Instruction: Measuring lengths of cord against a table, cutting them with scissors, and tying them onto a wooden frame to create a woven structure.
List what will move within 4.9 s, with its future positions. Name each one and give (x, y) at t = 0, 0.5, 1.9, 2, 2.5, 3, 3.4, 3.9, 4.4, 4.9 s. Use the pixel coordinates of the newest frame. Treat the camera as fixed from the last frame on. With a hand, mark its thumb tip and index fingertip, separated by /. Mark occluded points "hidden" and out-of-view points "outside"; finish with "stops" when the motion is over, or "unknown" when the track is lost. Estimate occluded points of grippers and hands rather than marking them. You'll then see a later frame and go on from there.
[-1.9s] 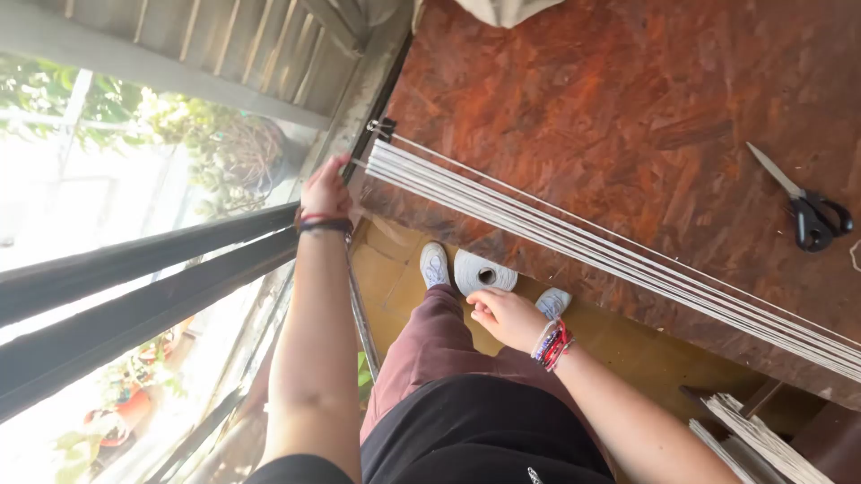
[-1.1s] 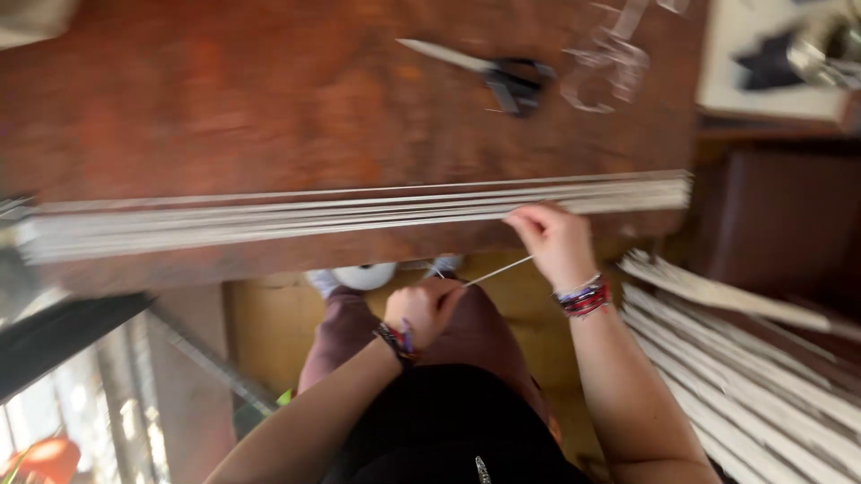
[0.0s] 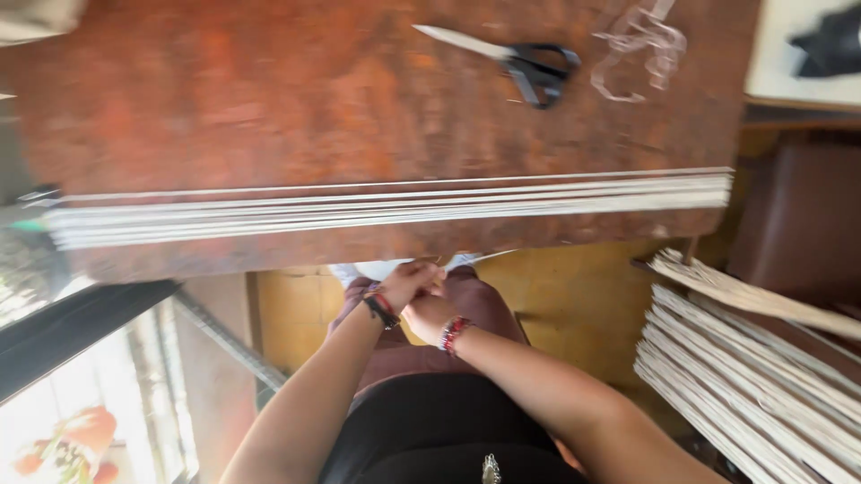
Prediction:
white cord: (404, 210) (340, 213) (510, 205) (499, 207) (419, 209) (365, 206) (304, 220) (377, 223) (499, 205) (438, 214)
left hand: (439, 265)/(442, 270) (101, 235)/(122, 238) (590, 276)/(581, 278) (574, 273)/(566, 276) (457, 286)/(448, 284) (159, 262)/(173, 264) (97, 255)/(109, 254) (433, 296)/(434, 291) (586, 282)/(579, 280) (494, 277)/(481, 255)
right hand: (410, 311)/(408, 310) (313, 323)/(310, 315) (720, 190)/(723, 192) (702, 197)/(695, 197) (443, 288)/(442, 290) (343, 316)/(339, 300) (267, 313)/(266, 305) (398, 248)/(396, 245) (729, 200)/(732, 200) (482, 283)/(483, 279)

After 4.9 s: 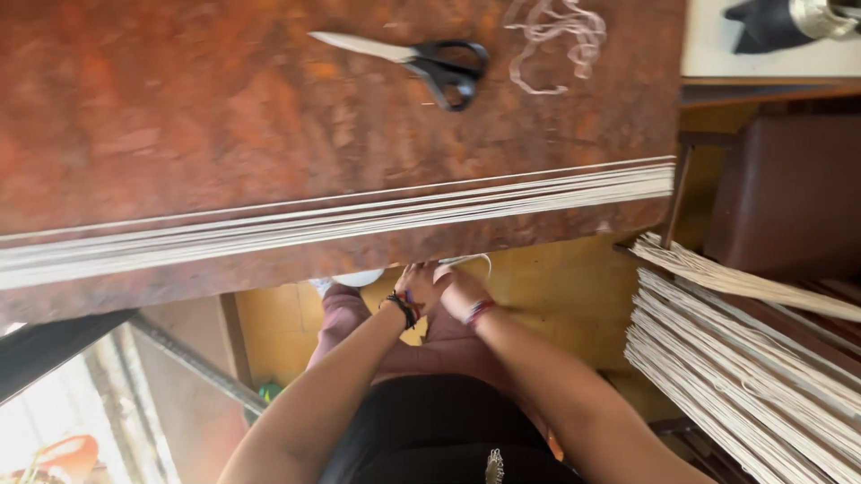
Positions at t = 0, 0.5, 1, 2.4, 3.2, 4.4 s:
white cord: (390, 218) (349, 211) (213, 241) (412, 216) (298, 222) (425, 212)
left hand: (450, 279)/(437, 257) (230, 282)/(233, 282) outside/(10, 284) (479, 272)/(466, 269) (80, 271)/(92, 271) (530, 268)/(528, 266)
right hand: (442, 285)/(443, 280) (322, 326)/(315, 308) (207, 338)/(204, 336) (501, 250)/(504, 251) (253, 351)/(249, 335) (676, 166)/(680, 168)

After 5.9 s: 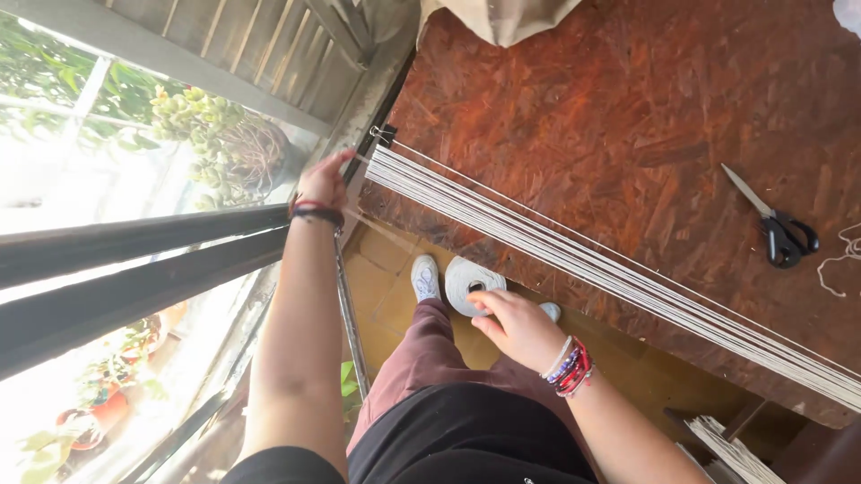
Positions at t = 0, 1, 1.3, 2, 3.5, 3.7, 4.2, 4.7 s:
white cord: (565, 257) (653, 305) (635, 303) (569, 265) (665, 308) (646, 306) (576, 275) (576, 257)
left hand: (340, 151)/(352, 151) (714, 409)/(700, 406) (700, 410)/(687, 406) (508, 295)/(507, 303) (717, 393)/(708, 393) (706, 400)/(698, 399) (624, 357)/(615, 355) (381, 213)/(383, 221)
right hand: (472, 320)/(467, 297) outside (830, 379)/(827, 380) (485, 345)/(493, 339) outside (829, 379)/(825, 380) (558, 363)/(560, 362) (501, 330)/(496, 314)

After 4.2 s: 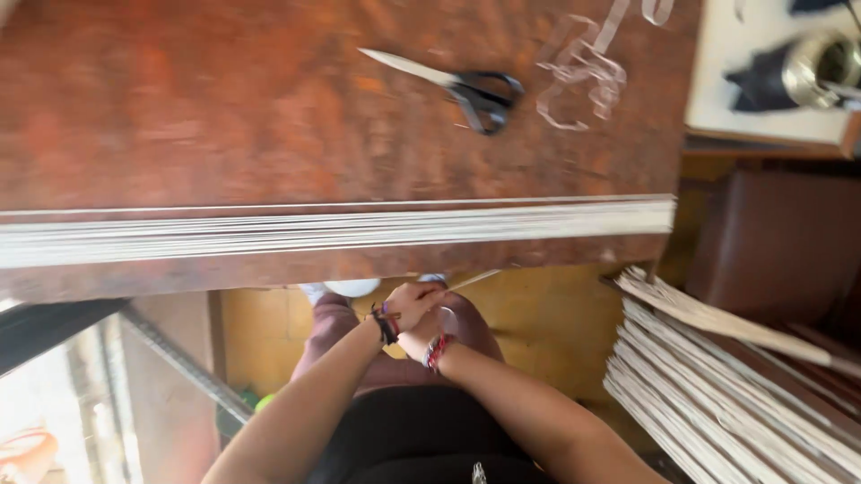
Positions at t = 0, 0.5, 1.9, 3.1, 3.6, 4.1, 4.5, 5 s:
white cord: (377, 230) (326, 226) (433, 230) (329, 226) (260, 246) (270, 250) (418, 230) (403, 233)
left hand: (446, 291)/(447, 290) (119, 279)/(129, 285) (529, 303)/(525, 305) (110, 282)/(121, 296) (11, 230)/(15, 218) (363, 324)/(368, 326) (517, 315)/(515, 314) (481, 298)/(470, 270)
right hand: (407, 322)/(411, 318) (282, 340)/(275, 324) (678, 207)/(681, 211) (292, 334)/(286, 318) (212, 338)/(210, 324) (285, 265)/(279, 274) (669, 213)/(670, 217) (517, 287)/(518, 295)

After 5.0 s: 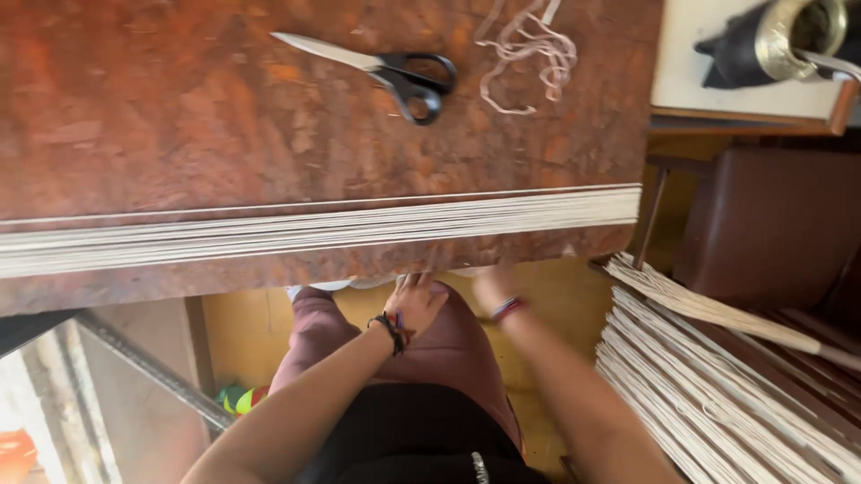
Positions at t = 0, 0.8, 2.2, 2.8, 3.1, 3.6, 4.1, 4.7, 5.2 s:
white cord: (363, 229) (265, 224) (388, 228) (316, 232) (317, 226) (219, 243) (184, 259) (394, 226) (358, 231)
left hand: (445, 296)/(435, 266) (91, 284)/(98, 301) (493, 309)/(489, 309) (400, 298)/(401, 300) (249, 333)/(234, 285) outside (216, 346)/(222, 344) (476, 312)/(474, 310) (424, 298)/(416, 272)
right hand: (485, 282)/(486, 290) (220, 342)/(217, 324) (658, 203)/(666, 208) (375, 316)/(378, 319) (309, 334)/(304, 312) (201, 339)/(196, 326) (130, 315)/(127, 304) (651, 221)/(658, 226) (441, 285)/(435, 287)

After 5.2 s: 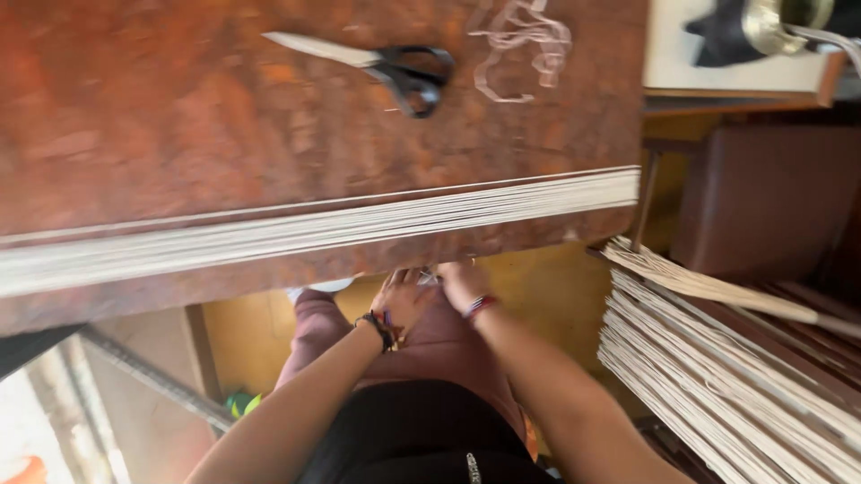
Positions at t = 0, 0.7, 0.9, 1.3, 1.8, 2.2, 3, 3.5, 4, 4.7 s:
white cord: (363, 226) (281, 229) (220, 253) (204, 261) (371, 225) (407, 219) (303, 214) (247, 218) (78, 253) (64, 276)
black-handled scissors: (374, 60) (374, 60) (374, 60) (374, 60) (374, 60) (374, 60) (374, 60) (404, 63) outside outside
left hand: (434, 288)/(424, 263) (103, 300)/(121, 310) outside (219, 344)/(226, 349) (478, 302)/(478, 300) (519, 288)/(517, 271) (293, 277)/(299, 268) (83, 297)/(93, 293) outside outside
right hand: (448, 274)/(442, 278) (238, 357)/(229, 338) (185, 356)/(184, 347) (115, 333)/(109, 326) (563, 227)/(565, 227) (630, 204)/(624, 204) (389, 165)/(377, 139) (434, 106)/(434, 62) outside outside

